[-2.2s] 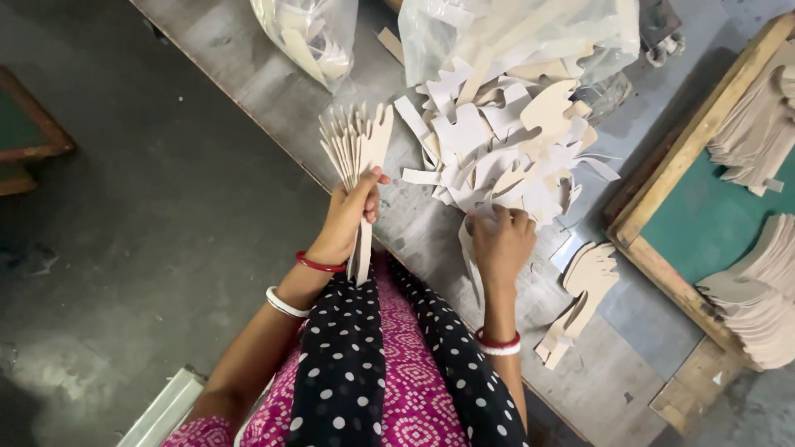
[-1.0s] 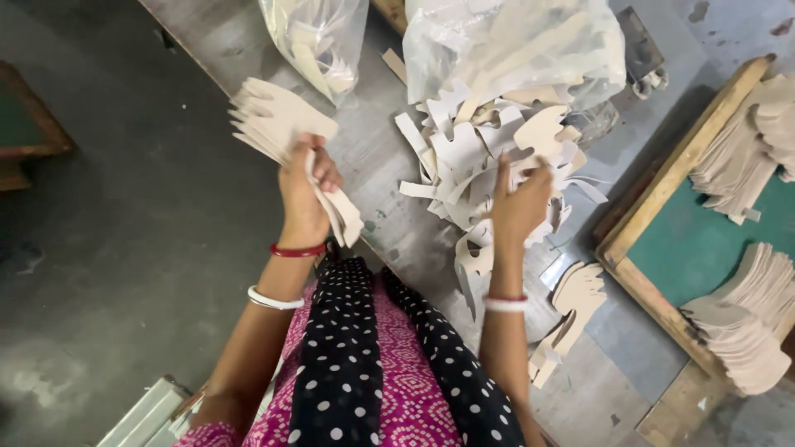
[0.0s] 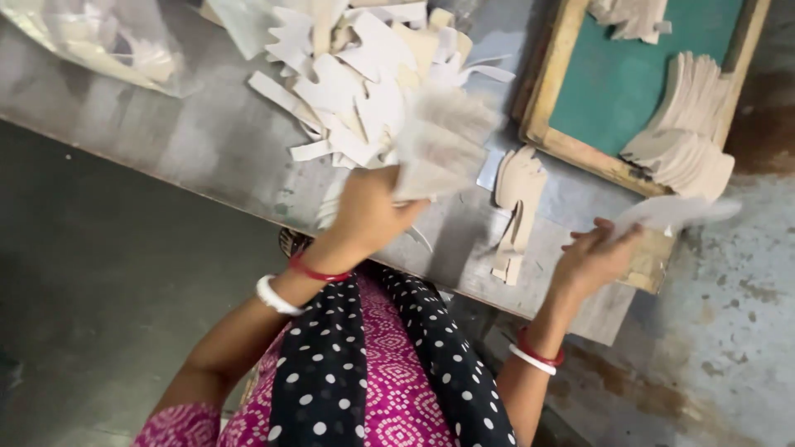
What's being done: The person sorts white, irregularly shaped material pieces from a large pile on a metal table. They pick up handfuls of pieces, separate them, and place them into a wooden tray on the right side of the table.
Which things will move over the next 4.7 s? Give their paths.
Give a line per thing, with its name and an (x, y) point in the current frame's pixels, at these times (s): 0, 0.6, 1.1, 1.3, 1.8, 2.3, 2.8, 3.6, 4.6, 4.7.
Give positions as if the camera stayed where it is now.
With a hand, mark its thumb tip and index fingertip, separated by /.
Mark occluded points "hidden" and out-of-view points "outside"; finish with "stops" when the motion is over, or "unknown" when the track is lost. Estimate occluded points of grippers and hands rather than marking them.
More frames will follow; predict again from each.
fanned bundle of cut pieces: (435, 149) (543, 174) (545, 173) (543, 174) (544, 174) (547, 173) (550, 176) (587, 162) (556, 197) (557, 198)
small stack of beige cut pieces: (519, 199) (519, 199) (519, 199) (519, 199) (531, 218) (533, 215) (537, 214) (539, 216) (539, 228) (539, 228)
beige cut piece with strap: (665, 214) (541, 202) (543, 210) (546, 213) (547, 213) (545, 210) (546, 212) (548, 210) (542, 231) (542, 231)
left hand: (431, 196)/(427, 178) (530, 184)/(530, 182) (532, 176)/(536, 175) (532, 179)/(537, 176) (531, 177)/(537, 174) (531, 176)/(536, 177) (541, 190)/(542, 180) (579, 184)/(576, 178) (537, 198)/(536, 199) (538, 197)/(538, 199)
right hand: (600, 224)/(613, 220) (529, 220)/(545, 197) (522, 280)/(534, 247) (524, 252)/(532, 246) (534, 245)/(552, 241) (509, 241)/(532, 243) (531, 242)/(544, 240) (523, 253)/(540, 251) (528, 274)/(536, 256) (528, 281)/(536, 259)

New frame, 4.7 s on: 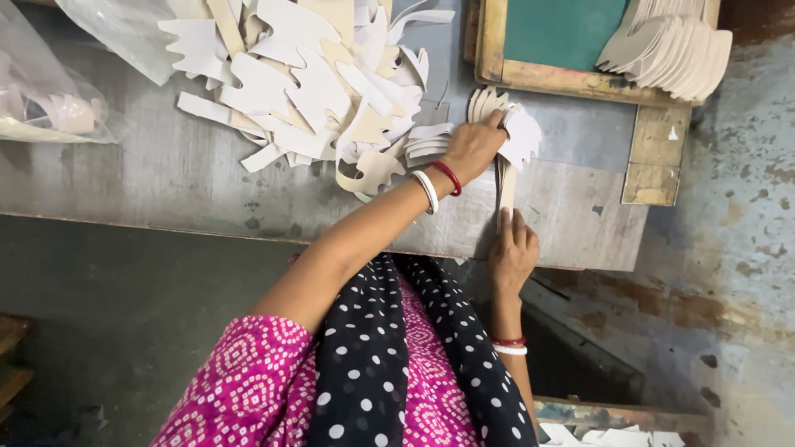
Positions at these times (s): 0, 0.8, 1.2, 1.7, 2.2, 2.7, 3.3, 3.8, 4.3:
fanned bundle of cut pieces: (514, 134) (505, 88) (383, 76) (328, 100) (318, 117) (318, 129) (324, 133) (209, 137) (79, 195)
small stack of beige cut pieces: (504, 174) (493, 147) (484, 133) (484, 138) (486, 137) (485, 137) (486, 134) (476, 165) (476, 165)
beige cut piece with strap: (508, 176) (494, 137) (486, 117) stops
white cut piece with strap: hidden hidden (339, 212) (339, 212) (339, 212) (339, 212) (339, 212) (339, 212) (238, 218)
left hand: (494, 140)/(495, 141) (495, 121)/(493, 106) (385, 106)/(390, 99) (332, 128)/(341, 121) (324, 144)/(331, 139) (322, 157)/(330, 152) (331, 166)/(336, 159) (233, 141)/(259, 142) (115, 201)/(150, 186)
right hand: (505, 233)/(507, 208) (488, 160)/(505, 156) (485, 151)/(496, 152) (489, 140)/(515, 100) (487, 153)/(497, 93) (488, 139)/(495, 100) (492, 136)/(496, 100) (376, 209)/(377, 173) (277, 219)/(262, 192)

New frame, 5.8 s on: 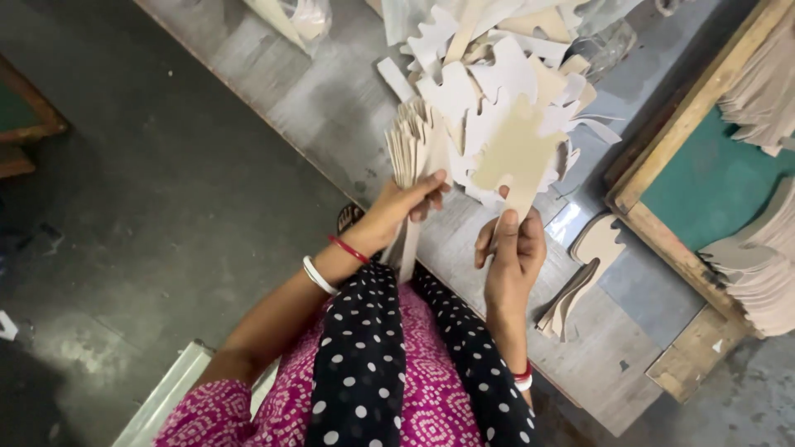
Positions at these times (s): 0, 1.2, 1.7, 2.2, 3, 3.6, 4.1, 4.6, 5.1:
fanned bundle of cut pieces: (416, 155) (676, 231) (655, 252) (639, 249) (636, 248) (637, 242) (651, 160) (355, 97) (328, 106)
cream cut piece with strap: (515, 151) (620, 261) (604, 271) (603, 276) (614, 269) (602, 238) stops
cream and white cut piece: hidden hidden hidden hidden hidden hidden hidden (508, 108) (605, 132)
left hand: (436, 175)/(443, 187) (659, 247)/(644, 234) (637, 263)/(634, 250) (617, 247)/(625, 245) (614, 246)/(620, 244) (623, 238)/(629, 238) (625, 186)/(632, 178) (381, 106)/(395, 126) (359, 120)/(371, 133)
right hand: (506, 211)/(500, 191) (614, 277)/(608, 274) (605, 279)/(598, 284) (576, 324)/(564, 332) (592, 276)/(607, 283) (552, 318)/(574, 302) (567, 310)/(602, 307) (477, 136)/(491, 132) (595, 169)/(599, 168)

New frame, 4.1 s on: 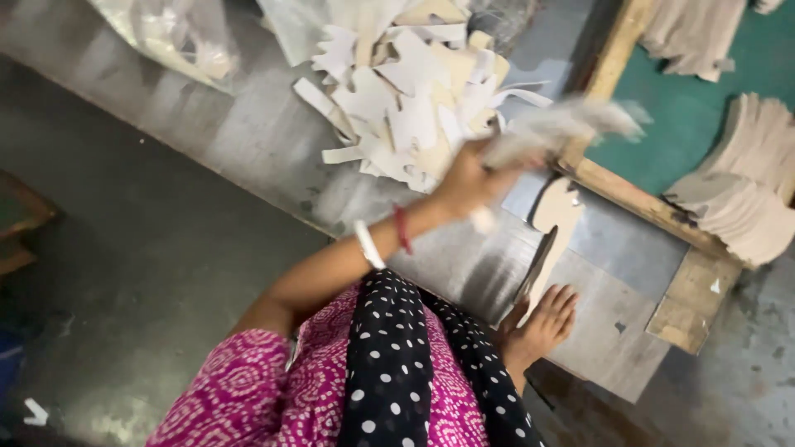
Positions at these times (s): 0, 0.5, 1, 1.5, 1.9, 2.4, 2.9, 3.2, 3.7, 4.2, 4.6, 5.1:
fanned bundle of cut pieces: (547, 134) (248, 140) (229, 155) (261, 151) (321, 146) (358, 158) (321, 128) (311, 122) (330, 118) (463, 104) (611, 210) (597, 205)
cream and white cut piece: hidden (420, 112) (510, 114) (529, 98) (421, 115) (361, 134) (330, 111) (321, 102) (341, 98) hidden hidden hidden
cream and white cut piece: hidden hidden (494, 120) (521, 102) (403, 118) (332, 147) (454, 145) (332, 247) (337, 259) (550, 238) (572, 237) (595, 233)
left hand: (528, 166)/(537, 155) (274, 144)/(298, 158) (261, 161)/(281, 169) (296, 161)/(313, 171) (346, 162)/(367, 168) (374, 169)/(403, 168) (334, 137)/(368, 144) (332, 130)/(367, 129) (337, 122)/(370, 124) (506, 146)/(500, 147) (573, 220)/(583, 213) (571, 209)/(587, 202)
right hand: (529, 297)/(558, 286) (399, 146)/(412, 138) (512, 151)/(516, 150) (516, 121)/(524, 101) (431, 143)/(445, 145) (379, 163)/(377, 158) (455, 169)/(471, 161) (400, 203)/(389, 197) (392, 231)/(375, 210) (556, 260)/(542, 276) (570, 225)/(559, 229) (576, 230)/(564, 230)

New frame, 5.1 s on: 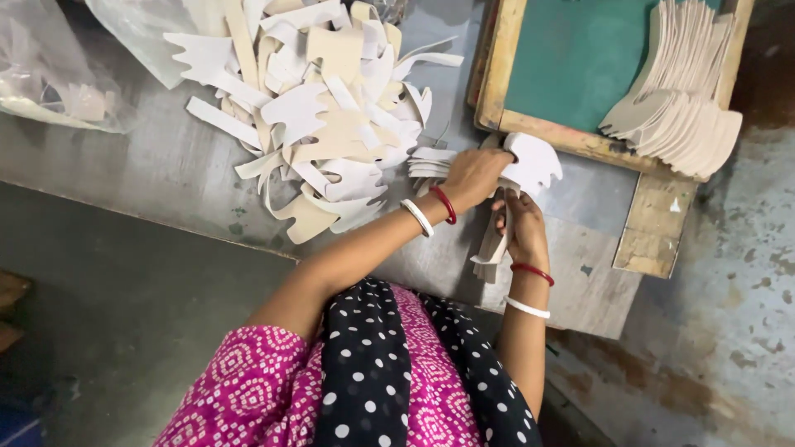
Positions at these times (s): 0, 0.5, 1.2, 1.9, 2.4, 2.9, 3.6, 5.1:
fanned bundle of cut pieces: (522, 161) (515, 165) (361, 62) (135, 177) (302, 140) (525, 155) (519, 164) (413, 146)
cream and white cut piece: (507, 201) (500, 203) (462, 174) (462, 174) (462, 174) hidden hidden hidden
white cut piece with strap: (352, 211) (352, 211) (356, 206) (361, 200) (479, 218) (504, 211) (506, 207) hidden
white and beige cut piece: (353, 181) (353, 181) (353, 181) (353, 181) (353, 181) (353, 181) (353, 181) (434, 202)
left hand: (497, 172)/(512, 160) (498, 167)/(506, 166) (370, 100)/(380, 87) (186, 193)/(203, 183) (344, 186)/(357, 176) (504, 181)/(498, 169) (505, 180)/(513, 166) (419, 193)/(420, 164)
right hand: (511, 191)/(501, 192) (495, 247)/(486, 270) (499, 246)/(510, 264) (368, 180)/(353, 165) (473, 234)/(477, 220) (514, 183)/(514, 178) (487, 271)/(496, 279) (458, 203)/(486, 177)

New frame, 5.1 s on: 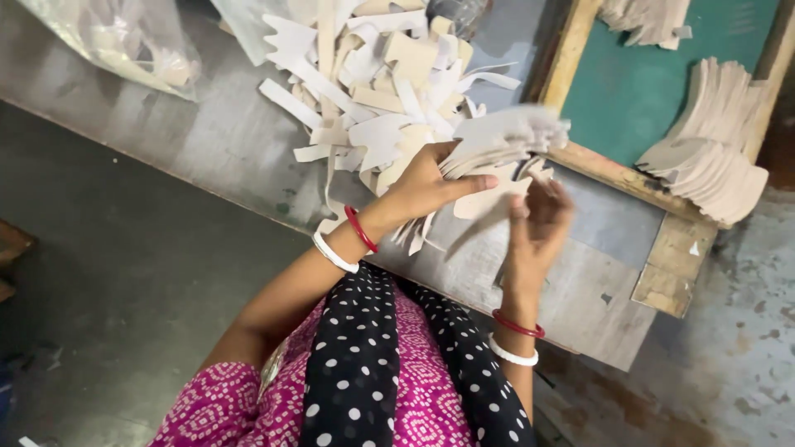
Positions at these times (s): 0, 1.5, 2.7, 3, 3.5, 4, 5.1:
fanned bundle of cut pieces: (491, 143) (565, 180) (573, 175) (568, 173) (569, 173) (509, 79) (208, 188)
white and beige cut piece: (494, 199) (545, 221) (549, 219) (552, 215) (546, 190) stops
white notched cut piece: (379, 137) (379, 137) (379, 137) (379, 137) (379, 137) (379, 137) (360, 148)
left hand: (490, 185)/(491, 161) (534, 187)/(547, 183) (541, 188)/(553, 179) (539, 186)/(550, 179) (541, 185)/(553, 177) (508, 106)/(520, 102) (210, 186)/(254, 192)
right hand: (522, 201)/(550, 181) (550, 239)/(544, 244) (534, 266)/(532, 272) (532, 265)/(539, 266) (515, 254)/(526, 252) (521, 250)/(536, 255) (341, 195)/(352, 199)

